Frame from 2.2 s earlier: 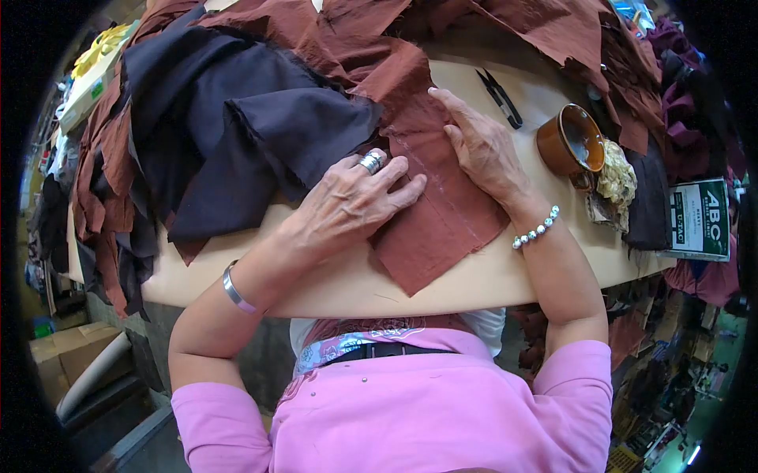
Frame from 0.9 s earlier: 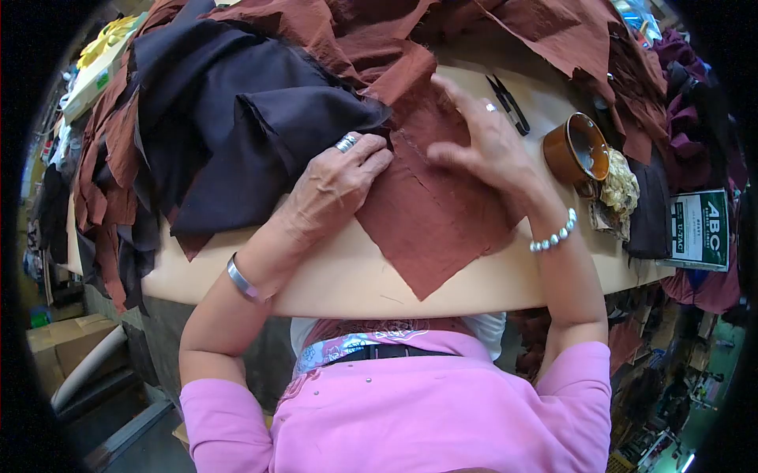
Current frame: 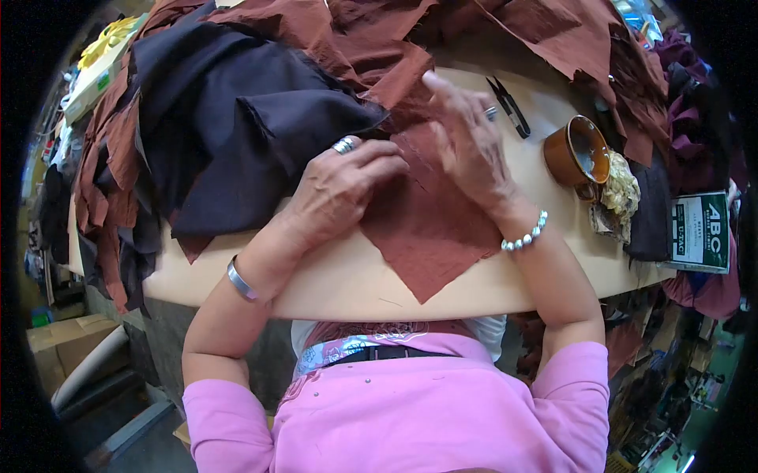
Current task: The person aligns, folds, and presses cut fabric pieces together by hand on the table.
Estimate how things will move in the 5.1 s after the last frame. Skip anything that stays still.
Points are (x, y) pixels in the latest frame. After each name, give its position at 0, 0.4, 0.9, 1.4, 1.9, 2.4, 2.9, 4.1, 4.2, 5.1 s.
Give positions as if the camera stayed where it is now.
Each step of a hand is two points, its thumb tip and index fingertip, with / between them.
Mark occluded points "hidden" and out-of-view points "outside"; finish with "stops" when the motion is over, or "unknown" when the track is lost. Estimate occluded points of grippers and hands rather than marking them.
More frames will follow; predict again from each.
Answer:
rust-brown and black fabric garment piece: (393, 125) (375, 128) (369, 130) (368, 131) (370, 137) (367, 134) (364, 132) (363, 134) (362, 134) (366, 119)
left hand: (371, 175)/(400, 160) (344, 127)/(353, 111) (330, 113)/(346, 94) (322, 127)/(327, 95) (331, 156)/(341, 136) (318, 207)/(336, 173) (306, 148)/(321, 138) (332, 134)/(345, 119) (332, 134)/(344, 119) (338, 124)/(357, 106)
right hand: (443, 118)/(432, 70) (422, 153)/(389, 111) (416, 173)/(381, 142) (412, 168)/(375, 140) (422, 163)/(390, 128) (420, 163)/(391, 128) (419, 165)/(390, 131) (412, 166)/(382, 137) (407, 167)/(379, 140) (407, 170)/(362, 137)

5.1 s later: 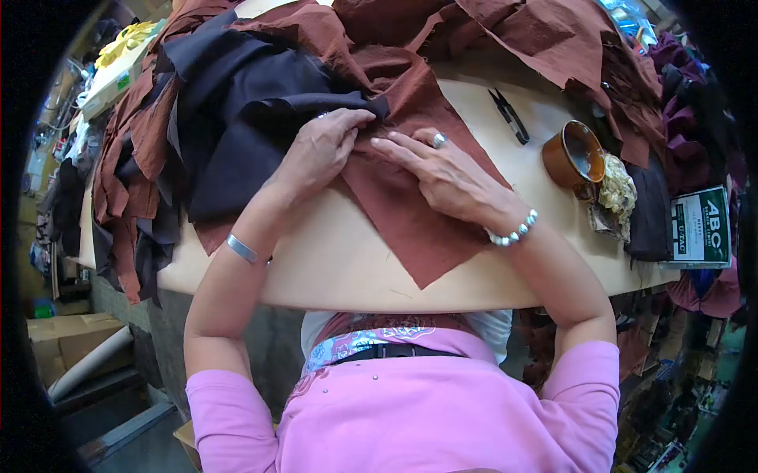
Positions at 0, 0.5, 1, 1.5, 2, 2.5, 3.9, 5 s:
rust-brown and black fabric garment piece: (379, 125) (392, 130) (393, 131) (372, 133) (360, 144) (330, 191) (336, 161) (349, 185)
left hand: (353, 129)/(371, 114) (352, 142)/(380, 123) (379, 147)/(382, 124) (385, 208)/(381, 155) (381, 228)/(390, 215) (386, 348)/(386, 331) (277, 123)/(279, 109) (362, 143)/(363, 135)
right hand: (415, 172)/(375, 141) (454, 219)/(427, 183) (478, 241)/(457, 211) (501, 57)/(487, 26) (488, 64)/(476, 35) (299, 99)/(264, 63) (459, 130)/(444, 93) (466, 158)/(445, 123)

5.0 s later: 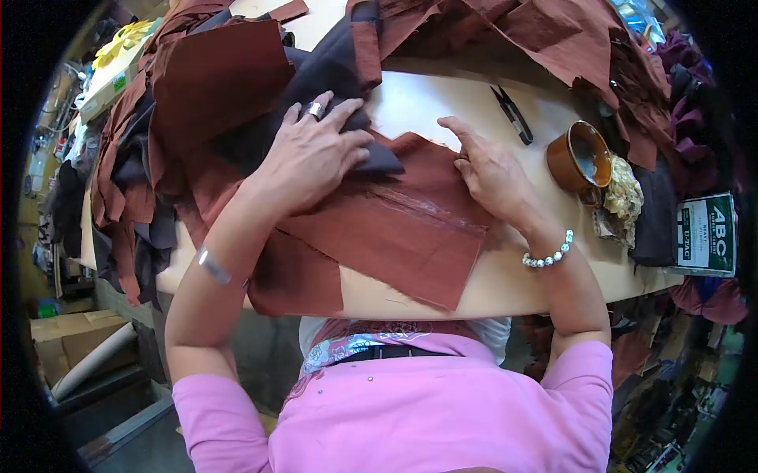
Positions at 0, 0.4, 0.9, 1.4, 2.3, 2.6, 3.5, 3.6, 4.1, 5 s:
rust-brown and black fabric garment piece: (343, 189) (335, 162) (328, 166) (335, 166) stops
left hand: (356, 146)/(357, 137) (301, 86)/(311, 71) (428, 206)/(435, 190) (434, 203)/(437, 191) (434, 202)/(434, 187) (428, 199)/(431, 190) (445, 210)/(452, 202) (444, 213)/(448, 205) (460, 213)/(474, 214) (434, 200)/(437, 195)
right hand: (467, 161)/(444, 124) (471, 159)/(454, 121) (476, 159)/(462, 112) (477, 159)/(464, 115) (474, 157)/(459, 122) (473, 159)/(459, 125) (470, 155)/(453, 121) (470, 154)/(453, 120) (469, 153)/(456, 124) (476, 150)/(463, 122)

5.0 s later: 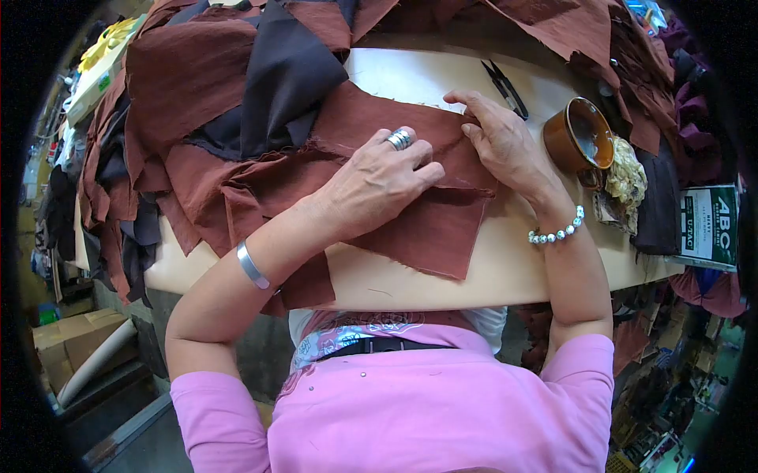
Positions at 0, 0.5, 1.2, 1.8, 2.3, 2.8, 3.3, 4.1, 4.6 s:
rust-brown and black fabric garment piece: (314, 148) (313, 147) (308, 146) (335, 175) (335, 143) (333, 142) (323, 167) (334, 165) (302, 165)
black thread snips: (506, 90) (506, 90) (506, 90) (506, 90) (506, 90) (506, 90) (506, 90) (506, 90) (490, 87)
left hand: (419, 182)/(423, 176) (412, 177)/(415, 169) (388, 173)/(391, 165) (341, 159)/(346, 155) (330, 166)/(335, 162) (322, 163)/(326, 159) (311, 168)/(312, 163) (313, 185)/(321, 182) (298, 182)/(285, 156)
right hand: (466, 128)/(451, 98) (465, 126)/(452, 101) (469, 124)/(456, 101) (467, 125)/(454, 103) (466, 125)/(454, 107) (467, 125)/(455, 107) (470, 120)/(458, 100) (470, 125)/(456, 106) (495, 89)/(494, 60)

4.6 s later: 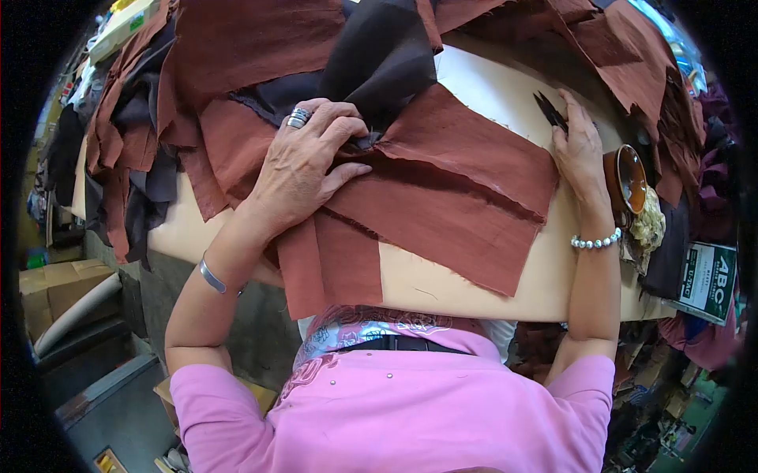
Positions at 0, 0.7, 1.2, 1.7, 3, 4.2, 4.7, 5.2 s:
rust-brown and black fabric garment piece: (373, 148) (367, 153) (365, 152) (367, 148) (377, 139) (378, 96) (378, 96) (386, 91)
black thread snips: (553, 115) (407, 150) (399, 152) (401, 149) (567, 133) stops
left hand: (362, 164)/(358, 134) (354, 164)/(349, 142) (354, 163)/(351, 141) (358, 158)/(348, 141) (356, 151)/(359, 112) (489, 189)/(512, 174) (484, 212)/(517, 195) (481, 213)/(522, 200)
right hand: (557, 117)/(563, 91) (436, 156)/(406, 127) (424, 158)/(394, 131) (423, 163)/(396, 127) (502, 149)/(503, 124) (508, 121)/(494, 83) (509, 116)/(499, 86) (662, 198)/(681, 174)

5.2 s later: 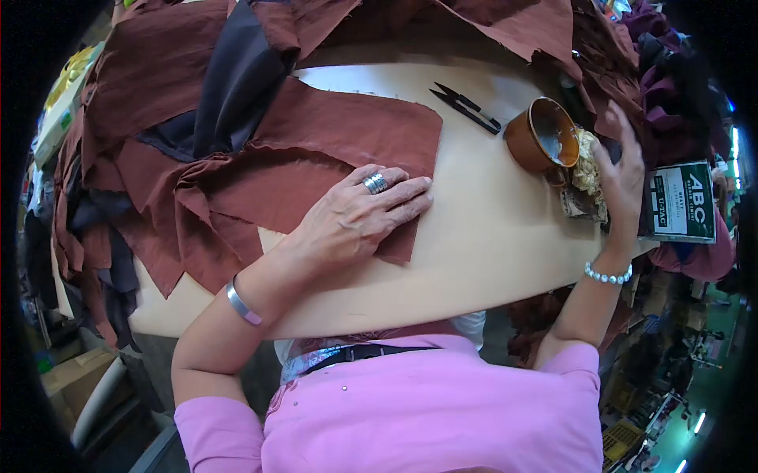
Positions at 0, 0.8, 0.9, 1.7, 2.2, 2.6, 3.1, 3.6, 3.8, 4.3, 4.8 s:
flat lid with a crusty yellowish lump: (589, 171) (565, 130) stops
left hand: (387, 224)/(426, 197) (388, 222)/(423, 192) (386, 205)/(411, 177) (362, 218)/(369, 188) (377, 242)/(401, 209) (351, 218)/(361, 186) (341, 210)/(348, 178) (331, 205)/(332, 176) (329, 207)/(335, 178) (320, 203)/(323, 172) (344, 216)/(365, 184)
right hand: (597, 139)/(613, 106) (579, 130)/(605, 83) (523, 127)/(542, 71) (396, 132)/(372, 95) (396, 129)/(371, 101) (399, 129)/(373, 105) (397, 131)/(373, 106) (363, 117)/(337, 78) (369, 120)/(340, 85) (369, 120)/(341, 89) (351, 131)/(333, 78)

